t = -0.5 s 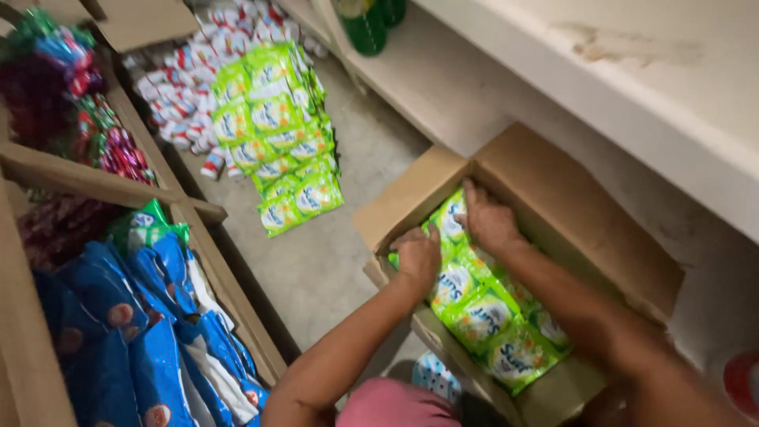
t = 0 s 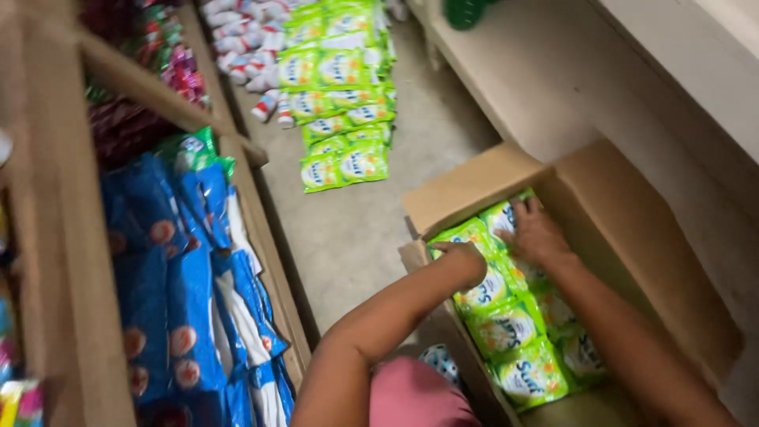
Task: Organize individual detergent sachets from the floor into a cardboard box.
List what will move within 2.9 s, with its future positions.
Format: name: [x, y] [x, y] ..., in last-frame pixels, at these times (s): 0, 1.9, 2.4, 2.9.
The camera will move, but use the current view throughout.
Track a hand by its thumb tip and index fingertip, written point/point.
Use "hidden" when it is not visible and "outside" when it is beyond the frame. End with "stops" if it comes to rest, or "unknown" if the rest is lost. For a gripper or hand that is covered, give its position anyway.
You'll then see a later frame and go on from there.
green Surf sachet strip: [345, 168] [344, 208] [351, 241] [354, 240]
folded green Surf sachet strip: [504, 302] [521, 266] stops
left hand: [460, 290]/[461, 277] [356, 222]/[339, 210] [353, 263]/[339, 260] [361, 274]/[354, 261]
right hand: [497, 236]/[512, 199] [542, 307]/[528, 280] [511, 303]/[503, 272] [478, 323]/[472, 290]

